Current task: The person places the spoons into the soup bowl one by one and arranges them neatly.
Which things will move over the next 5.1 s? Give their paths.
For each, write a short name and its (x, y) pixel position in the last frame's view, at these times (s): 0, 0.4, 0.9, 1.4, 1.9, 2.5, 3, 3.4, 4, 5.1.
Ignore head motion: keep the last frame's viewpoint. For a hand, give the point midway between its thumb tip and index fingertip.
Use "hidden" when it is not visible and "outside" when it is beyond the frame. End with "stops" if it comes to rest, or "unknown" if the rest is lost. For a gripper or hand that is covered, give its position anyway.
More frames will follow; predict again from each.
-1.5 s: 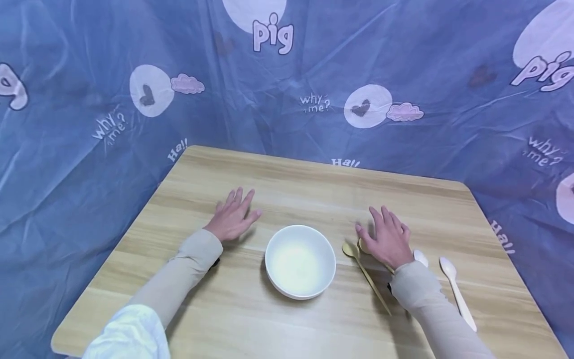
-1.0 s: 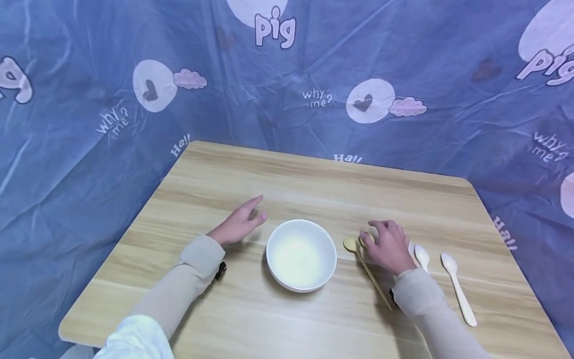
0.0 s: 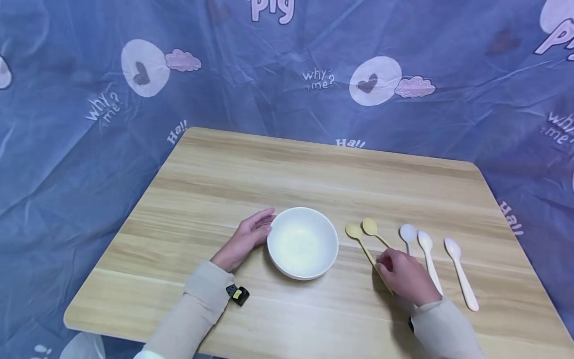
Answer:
yellow long-handled spoon: (369, 255) (369, 255) (369, 256) (369, 255) (370, 254) (371, 253) (372, 250) (373, 248) (374, 240) (378, 235)
left hand: (277, 219) (278, 225) (280, 230) stops
right hand: (386, 267) (389, 276) (387, 278) (388, 279) (390, 279) (390, 277) (391, 273) (392, 268) (394, 255) (400, 242)

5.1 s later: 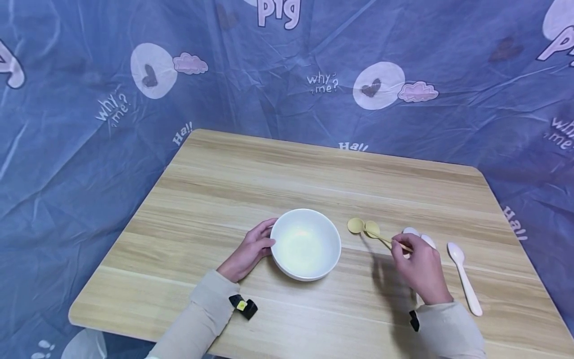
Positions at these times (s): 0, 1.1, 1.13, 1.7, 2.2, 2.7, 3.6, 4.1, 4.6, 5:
yellow long-handled spoon: (380, 237) (383, 235) (383, 235) (384, 230) (383, 227) (379, 227) (361, 233) (346, 241) (336, 243) (330, 244)
right hand: (402, 244) (408, 238) (408, 237) (411, 233) (412, 232) (408, 230) (390, 235) (375, 240) (365, 241) (359, 242)

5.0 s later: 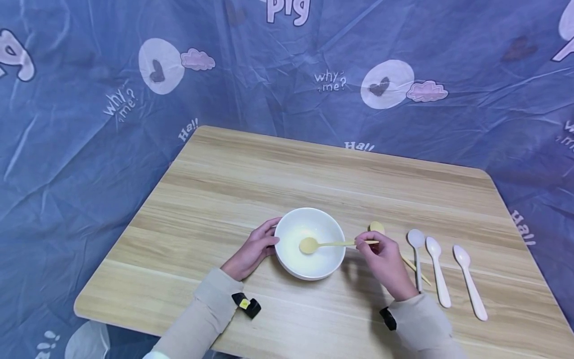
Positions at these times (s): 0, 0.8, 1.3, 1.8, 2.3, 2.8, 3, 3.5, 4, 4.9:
yellow long-handled spoon: (335, 244) (326, 244) (322, 244) stops
right hand: (364, 243) (354, 243) (364, 246) (383, 253) (391, 261) (400, 263) (402, 266) (413, 271) (425, 277) (432, 290)

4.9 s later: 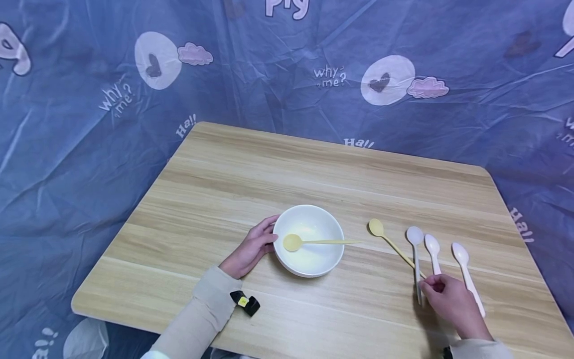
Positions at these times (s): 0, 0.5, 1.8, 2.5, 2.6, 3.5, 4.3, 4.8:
gray long-handled spoon: (416, 263) (416, 262) (413, 260) (412, 257) (412, 257) (410, 253) (414, 251) (418, 250)
right hand: (431, 288) (429, 290) (430, 289) (433, 284) (433, 284) (435, 275) (441, 266) (444, 263)

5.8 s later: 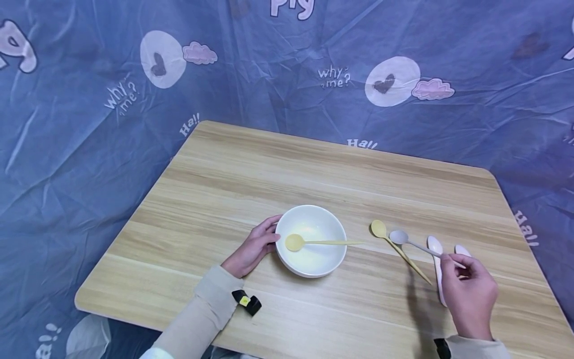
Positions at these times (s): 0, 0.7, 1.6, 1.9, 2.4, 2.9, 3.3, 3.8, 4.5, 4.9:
gray long-handled spoon: (427, 250) (420, 248) (413, 243) (409, 241) (401, 239) (390, 237) (385, 235) (373, 236) (346, 239) (335, 241)
right hand: (456, 257) (455, 252) (449, 250) (445, 248) (436, 244) (424, 244) (418, 242) (406, 241) (378, 242) (363, 243)

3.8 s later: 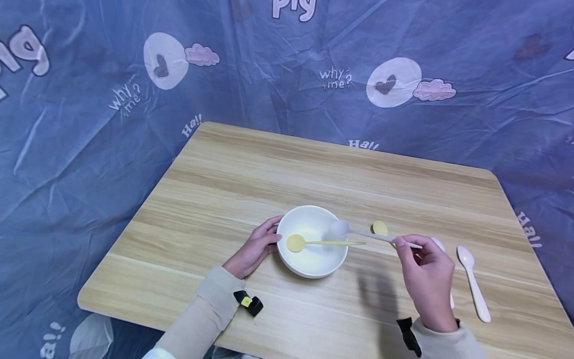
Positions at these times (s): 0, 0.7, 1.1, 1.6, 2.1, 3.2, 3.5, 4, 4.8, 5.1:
gray long-handled spoon: (374, 236) (347, 239) (336, 241) (330, 243) (325, 246) (326, 250) stops
right hand: (407, 241) (379, 242) (364, 243) (356, 247) (353, 250) (357, 259) (369, 261) (416, 265) (436, 275) (432, 278)

